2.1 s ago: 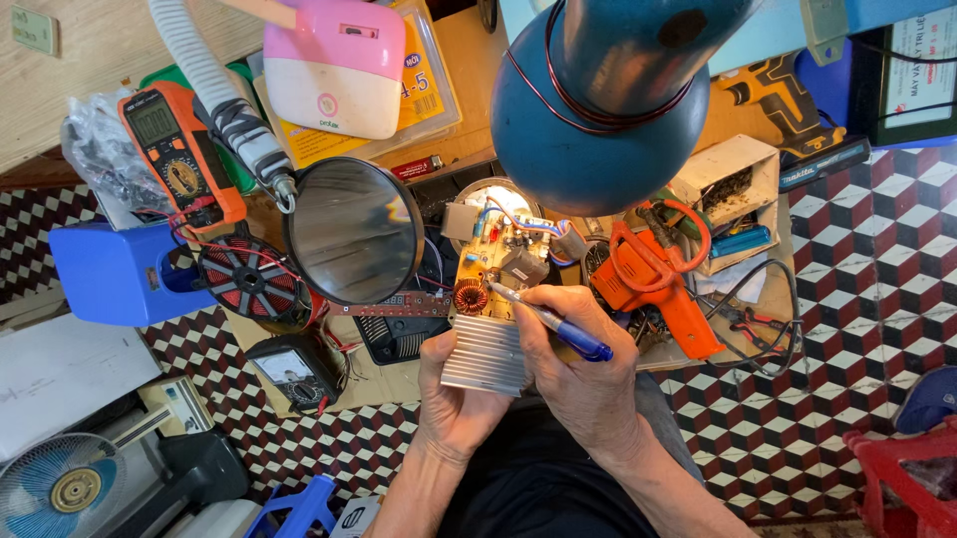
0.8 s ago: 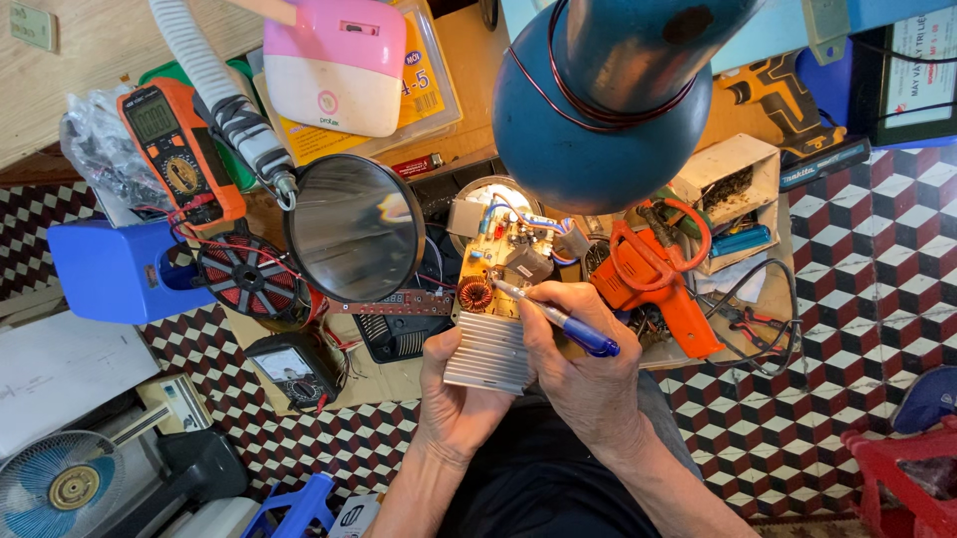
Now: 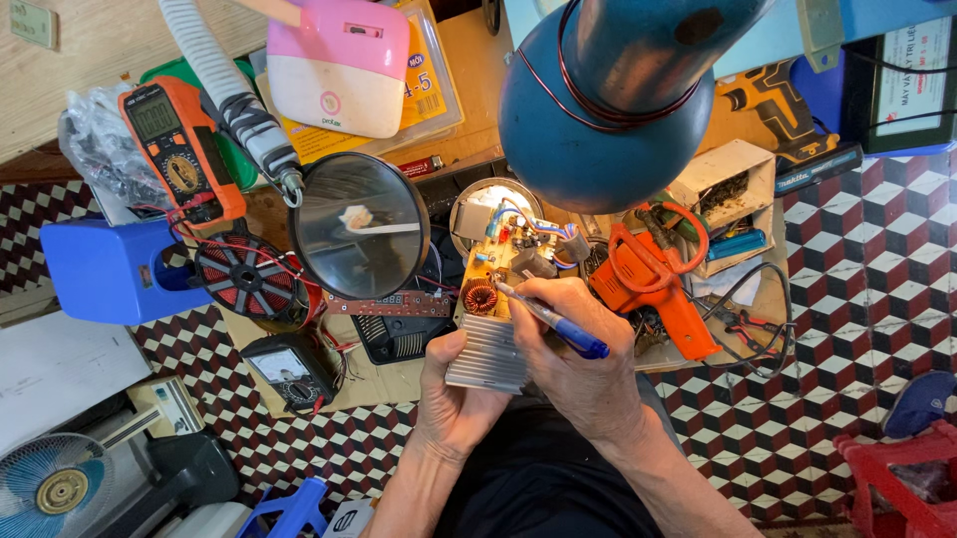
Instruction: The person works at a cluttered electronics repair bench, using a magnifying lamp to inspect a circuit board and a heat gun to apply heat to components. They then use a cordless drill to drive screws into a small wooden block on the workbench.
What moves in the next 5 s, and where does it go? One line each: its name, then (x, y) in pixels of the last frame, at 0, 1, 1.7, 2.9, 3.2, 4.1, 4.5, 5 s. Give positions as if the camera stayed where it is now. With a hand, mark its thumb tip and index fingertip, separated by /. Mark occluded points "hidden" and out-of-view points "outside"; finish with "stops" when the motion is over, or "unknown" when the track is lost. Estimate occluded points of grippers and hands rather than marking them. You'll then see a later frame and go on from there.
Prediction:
circuit board with heatsink: (498, 299) (503, 298) (504, 299) (523, 292) (499, 297) (526, 309) (528, 275) (522, 195)
blue and silver pen: (553, 321) (558, 320) (561, 318) outside outside (902, 384) (799, 327) (791, 323)
small blue pen cap: hidden hidden hidden hidden hidden (798, 336) (716, 297) (712, 292)
left hand: (459, 336)/(497, 315) (463, 338)/(503, 316) (465, 338)/(502, 315) (480, 319)/(515, 281) (452, 318)/(491, 274) (514, 347)/(523, 275) (545, 329)/(529, 268) (525, 251)/(523, 193)
right hand: (510, 312)/(520, 292) (514, 314)/(522, 297) (517, 310)/(527, 294) outside outside (844, 350)/(870, 314) (746, 304)/(771, 278) (736, 303)/(760, 278)

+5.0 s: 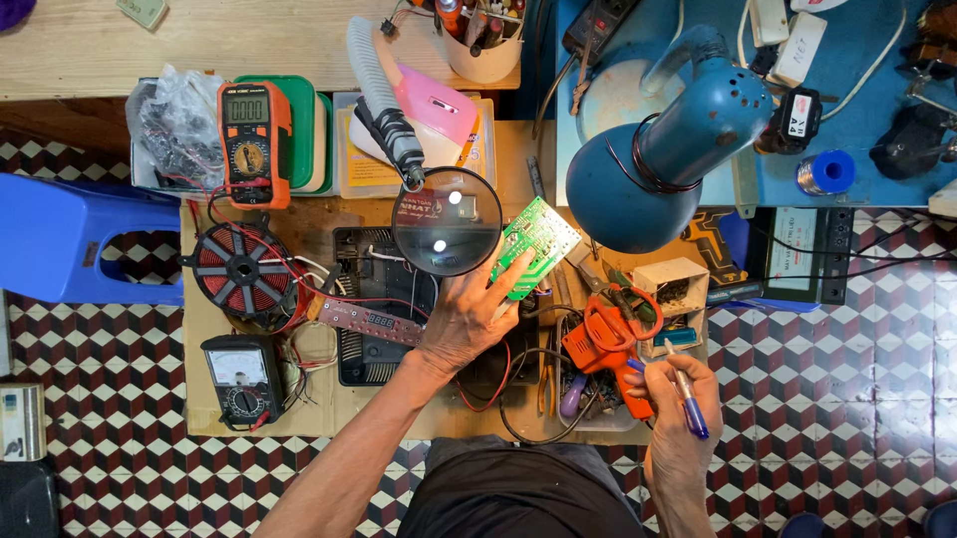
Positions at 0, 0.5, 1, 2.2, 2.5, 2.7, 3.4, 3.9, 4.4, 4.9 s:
blue and silver pen: (686, 392) (690, 390) (694, 392) (650, 347) (653, 318) (664, 307) (698, 290) (744, 180) (723, 234) (633, 326)
small blue pen cap: (636, 365) (639, 362) (641, 363) (594, 335) (599, 305) (612, 295) (646, 269) (733, 160) (711, 177) (711, 177)
left hand: (511, 303)/(527, 253) (515, 308)/(520, 247) (519, 268)/(518, 252) (516, 274)/(525, 280) (549, 272)/(554, 284) (555, 271)/(560, 282) (566, 263)/(576, 274) (553, 270)/(565, 281) (551, 282)/(567, 294) (557, 299)/(566, 311)
right hand: (652, 372)/(667, 359) (656, 372)/(673, 357) (657, 373)/(677, 357) (615, 338)/(632, 316) (617, 308)/(634, 287) (631, 297)/(649, 279) (661, 280)/(677, 262) (730, 171)/(746, 157) (714, 201)/(737, 194) (603, 313)/(614, 300)

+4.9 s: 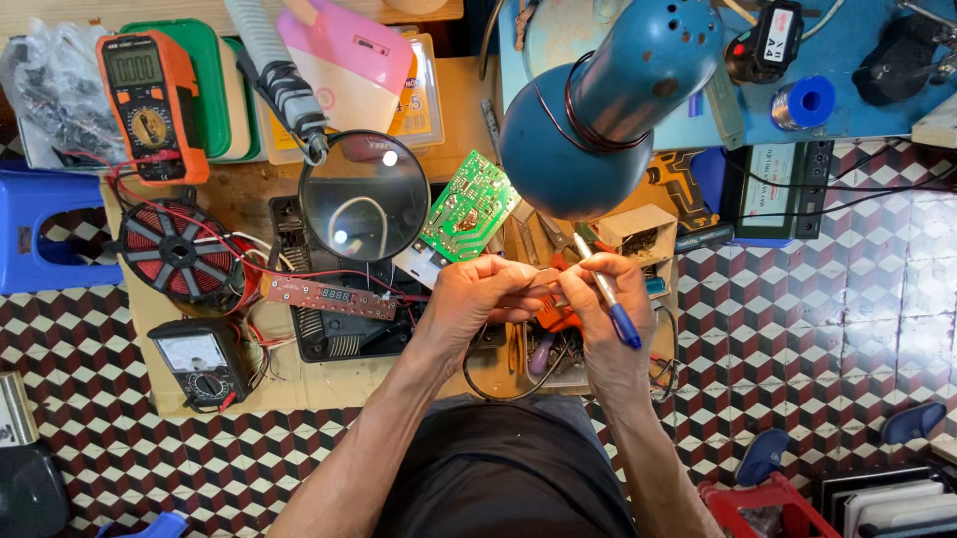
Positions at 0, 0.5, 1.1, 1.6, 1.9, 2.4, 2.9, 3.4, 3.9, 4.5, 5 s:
blue and silver pen: (607, 293) (617, 296) (621, 294) (614, 297) (610, 296) (625, 299) (624, 300) (619, 294) (602, 284) (601, 293) (603, 301)
left hand: (522, 267)/(534, 278) (525, 271)/(544, 279) (544, 289)/(555, 262) (541, 277)/(555, 264) (538, 272)/(554, 264) (537, 273)/(549, 271) (538, 277)/(549, 267) (538, 274)/(550, 264) (547, 273)/(556, 273) (555, 275)/(561, 276) (551, 285)/(556, 287)
right hand: (573, 279)/(586, 263) (574, 285)/(589, 267) (582, 277)/(603, 267) (578, 278)/(600, 266) (579, 279)/(596, 263) (601, 282)/(609, 267) (600, 283)/(607, 268) (596, 289)/(610, 257) (601, 310)/(626, 254) (604, 318)/(604, 293) (595, 317)/(589, 302)

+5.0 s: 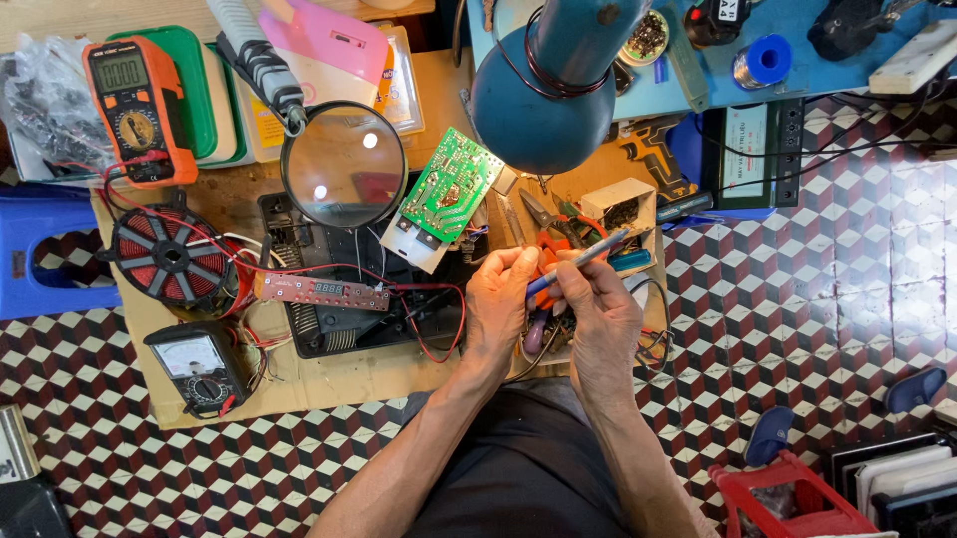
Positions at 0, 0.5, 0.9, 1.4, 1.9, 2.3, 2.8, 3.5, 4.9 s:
blue and silver pen: (576, 262) (587, 264) (620, 282) (586, 271) (572, 267) (561, 239) (563, 242) (561, 246) outside
small blue pen cap: (659, 69) (659, 69) (659, 69) (659, 69) (666, 123) (673, 173) (621, 207) hidden hidden
left hand: (527, 252)/(533, 257) (534, 249)/(538, 256) (573, 265)/(577, 270) (544, 260)/(550, 268) (527, 251)/(536, 259) (516, 233)/(524, 242) (513, 235)/(515, 240) (514, 234)/(510, 240) (428, 323)/(438, 325)
right hand: (568, 273)/(562, 262) (569, 277)/(558, 269) (613, 292)/(603, 275) (681, 215)/(670, 198) (645, 70)/(659, 71) (671, 189)/(671, 170) (638, 206)/(636, 193) (611, 219)/(607, 213) outside

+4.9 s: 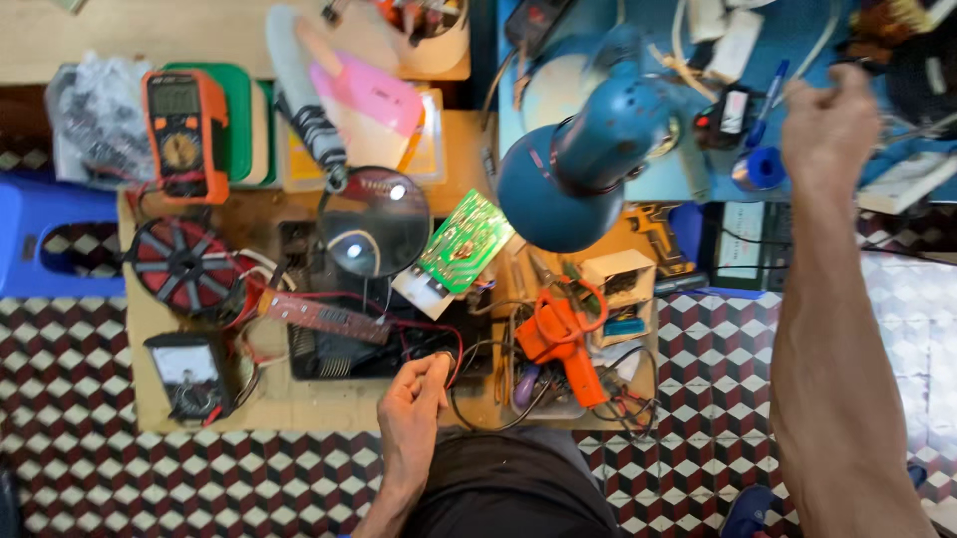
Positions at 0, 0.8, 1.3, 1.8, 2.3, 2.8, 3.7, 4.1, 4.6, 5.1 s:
circuit board with heatsink: (458, 251) (458, 251) (458, 251) (458, 251) (458, 251) (458, 251) (472, 262) (574, 297) (674, 338) (694, 294)
left hand: (435, 368)/(444, 371) (329, 372)/(343, 369) (352, 378)/(366, 374) (313, 461)/(325, 454) (303, 478)/(315, 464) (359, 334)/(369, 320) (425, 306)/(430, 296) (541, 374)/(539, 362) (633, 398)/(635, 378) (458, 422)/(464, 416)
right hand: (789, 87)/(823, 69) (542, 360)/(528, 371) (564, 450)/(573, 439) (481, 410)/(480, 406) (419, 431)/(426, 396) (494, 308)/(493, 308) (492, 292)/(509, 268) (607, 331)/(583, 307) (682, 344)/(651, 325) (715, 284)/(690, 270)

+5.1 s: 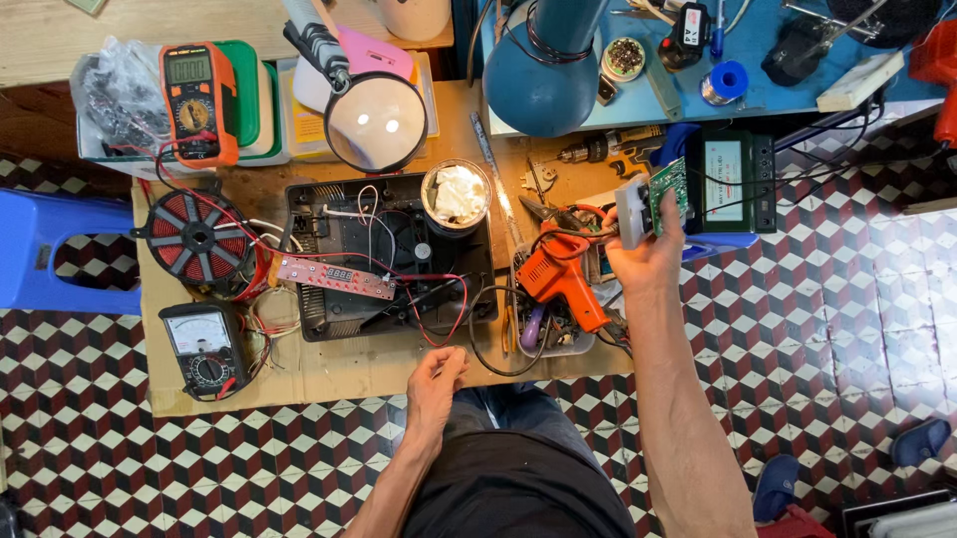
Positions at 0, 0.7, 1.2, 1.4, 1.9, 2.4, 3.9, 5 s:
circuit board with heatsink: (655, 205) (581, 213) (520, 162) (510, 162) (513, 164) (508, 155) hidden (448, 137)
tin can with white stuffing: (456, 197) (456, 197) (456, 197) (456, 197) (456, 197) (456, 197) (483, 208) (513, 268)
left hand: (456, 353)/(462, 353) (473, 318)/(479, 318) (429, 322)/(439, 324) (414, 324)/(428, 326) (414, 318)/(428, 320) (410, 320)/(424, 323) (357, 417)/(361, 415) (348, 354)/(349, 350)
right hand: (670, 189)/(649, 187) (588, 205)/(577, 201) (547, 128)/(563, 130) (539, 128)/(554, 125) (540, 139)/(535, 152) (545, 134)/(545, 149) (464, 232)/(515, 169) (480, 282)/(568, 254)

